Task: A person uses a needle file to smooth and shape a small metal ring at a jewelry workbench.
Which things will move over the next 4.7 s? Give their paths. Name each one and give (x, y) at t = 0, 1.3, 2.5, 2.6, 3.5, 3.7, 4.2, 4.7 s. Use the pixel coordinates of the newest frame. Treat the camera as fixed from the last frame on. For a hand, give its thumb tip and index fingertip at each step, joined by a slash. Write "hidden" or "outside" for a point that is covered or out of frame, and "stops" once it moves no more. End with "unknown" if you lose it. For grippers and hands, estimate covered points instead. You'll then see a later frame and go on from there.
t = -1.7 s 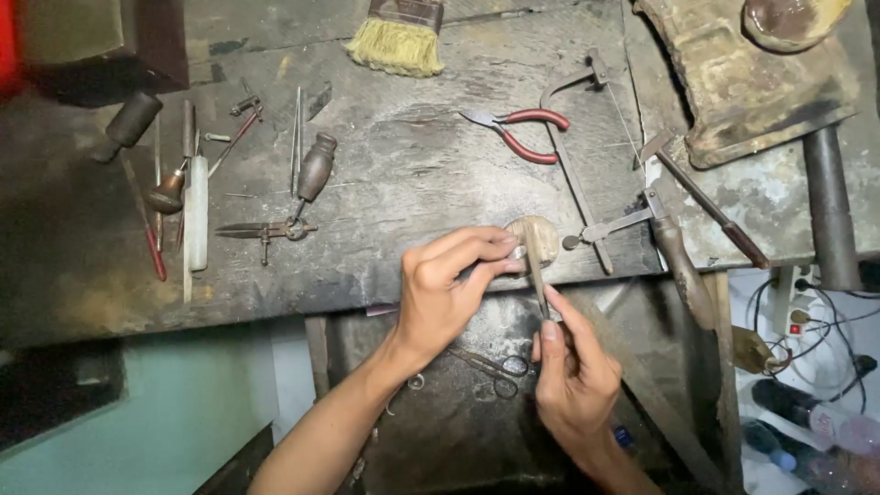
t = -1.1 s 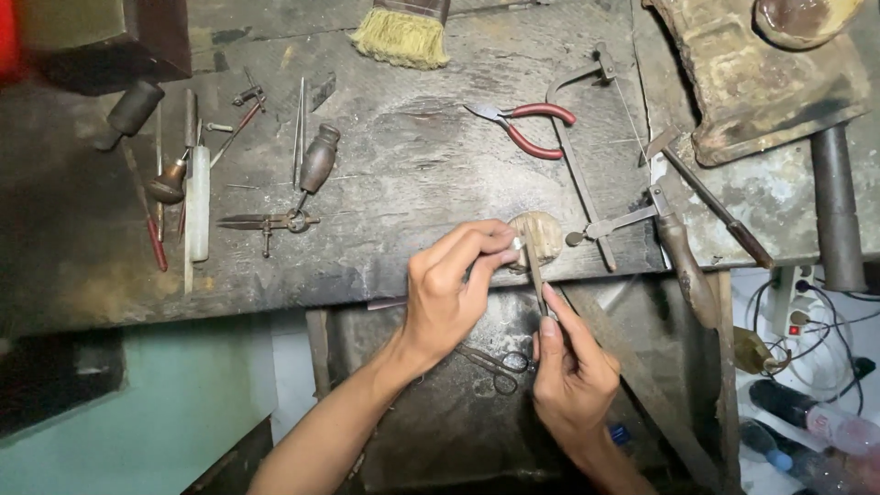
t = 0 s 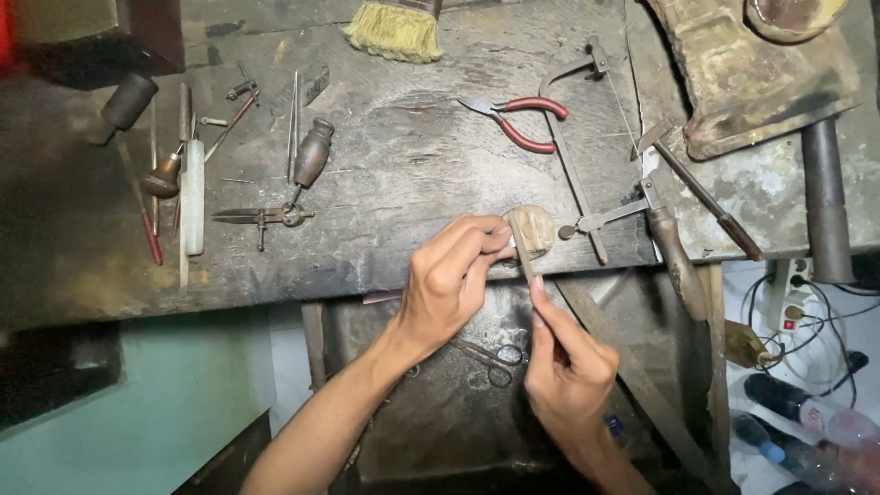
metal needle file: (525, 258) (524, 257) (526, 258) (522, 236) (520, 237) (525, 257) (524, 254) (524, 240)
right hand: (541, 315)/(536, 289) (545, 321)/(536, 290) (541, 315)/(535, 288) (542, 294)/(530, 264) (535, 293)/(530, 267) (538, 305)/(530, 281) (535, 308)/(525, 286) (537, 297)/(528, 275)

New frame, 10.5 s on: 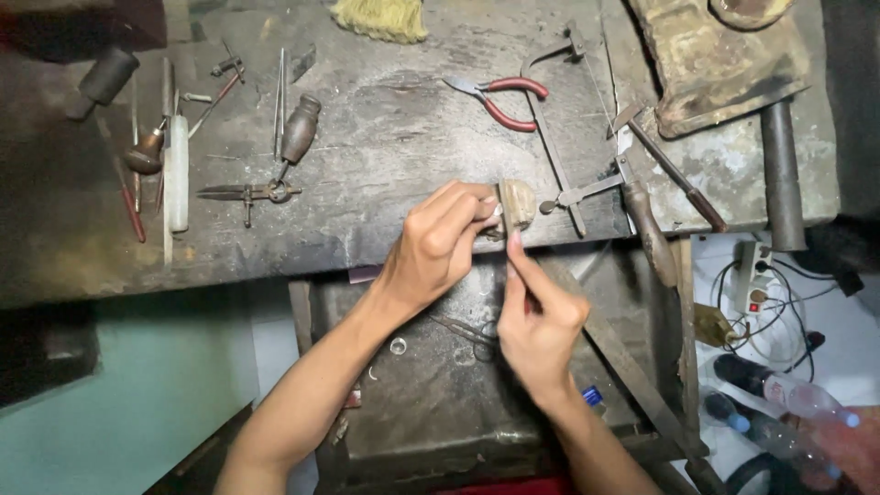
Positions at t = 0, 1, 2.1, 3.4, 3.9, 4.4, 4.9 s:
metal needle file: (507, 219) (508, 225) (506, 214) (511, 231) (505, 236) (522, 229) (497, 248)
left hand: (482, 208)/(480, 220) (485, 209)/(478, 227) (491, 213)/(489, 221) (492, 211)/(490, 220) (480, 211)/(481, 219) (495, 222)/(482, 223) (491, 221)/(484, 211)
right hand: (514, 271)/(513, 241) (518, 282)/(514, 249) (516, 275)/(506, 250) (517, 285)/(508, 266) (505, 289)/(504, 264) (524, 289)/(537, 246) (501, 302)/(503, 264)

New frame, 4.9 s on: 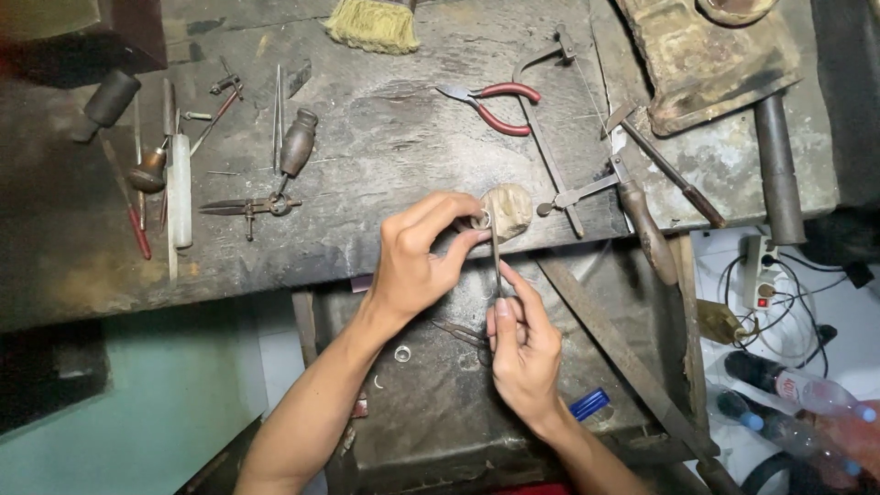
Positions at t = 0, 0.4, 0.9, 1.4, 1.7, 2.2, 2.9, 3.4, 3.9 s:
metal needle file: (495, 252) (494, 258) (494, 211) (493, 209) (492, 203) (495, 237) (496, 229) (490, 204) (495, 220)
right hand: (500, 306)/(502, 267) (494, 314)/(498, 273) (495, 275)/(486, 237) (497, 273)/(486, 235) (497, 263)/(484, 231) (495, 296)/(489, 262) (500, 285)/(495, 250) (499, 266)/(491, 233) (502, 278)/(494, 242)

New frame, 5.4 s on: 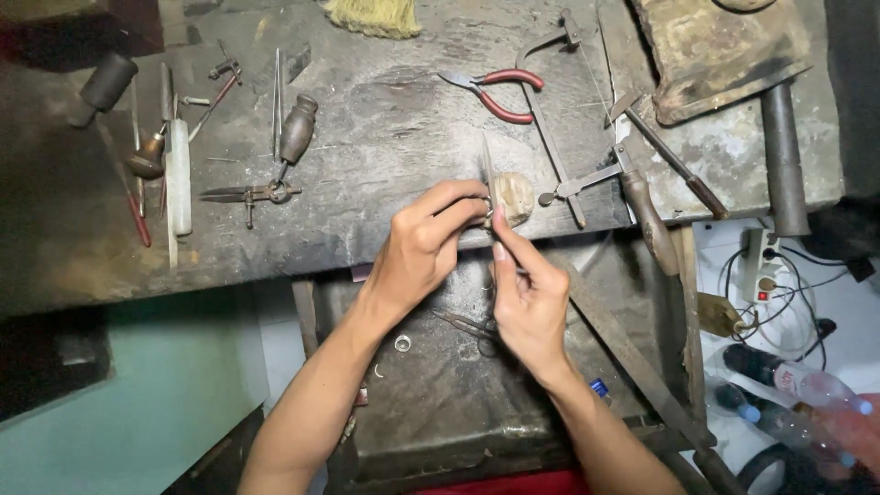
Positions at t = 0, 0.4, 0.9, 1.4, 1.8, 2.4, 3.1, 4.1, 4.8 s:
metal needle file: (491, 186) (497, 204) (490, 188) (496, 202) (493, 186) (495, 187) (491, 192) (497, 204) (532, 168)
left hand: (469, 206)/(490, 217) (470, 205)/(489, 217) (470, 207)/(492, 216) (469, 205)/(489, 215) (465, 205)/(491, 214) (463, 207)/(492, 213) (457, 209)/(489, 214) (458, 209)/(493, 212) (483, 221)/(492, 223)
right hand: (505, 250)/(492, 214) (503, 263)/(496, 227) (502, 250)/(490, 219) (503, 265)/(493, 232) (503, 254)/(493, 221) (502, 249)/(494, 216) (499, 255)/(491, 222) (496, 261)/(492, 230) (515, 233)/(524, 193)

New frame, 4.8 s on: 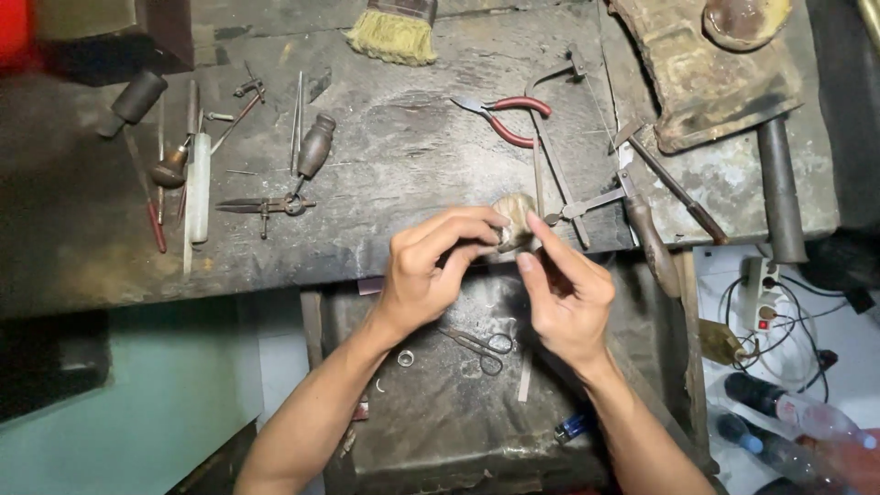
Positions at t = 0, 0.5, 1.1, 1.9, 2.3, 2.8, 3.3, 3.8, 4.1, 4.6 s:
metal needle file: (539, 190) (558, 205) (574, 193) (513, 246) (503, 245) (499, 254) (501, 221) (499, 244) (500, 243) (500, 215)
small silver ring: (499, 235) (522, 255) (527, 261) (498, 225) stops
left hand: (491, 238)/(500, 241) (506, 249)/(514, 249) (519, 263)/(534, 246) (495, 231)/(499, 211) (494, 232)/(487, 222) (489, 226)/(492, 226) stops
right hand: (521, 251)/(531, 213) (522, 261)/(527, 252) (516, 271)/(524, 268) (518, 289)/(516, 256) (504, 290)/(502, 255) (490, 307)/(491, 278) (500, 275)/(490, 249) (492, 297)/(486, 270) (497, 295)/(490, 269) (507, 267)/(498, 242)

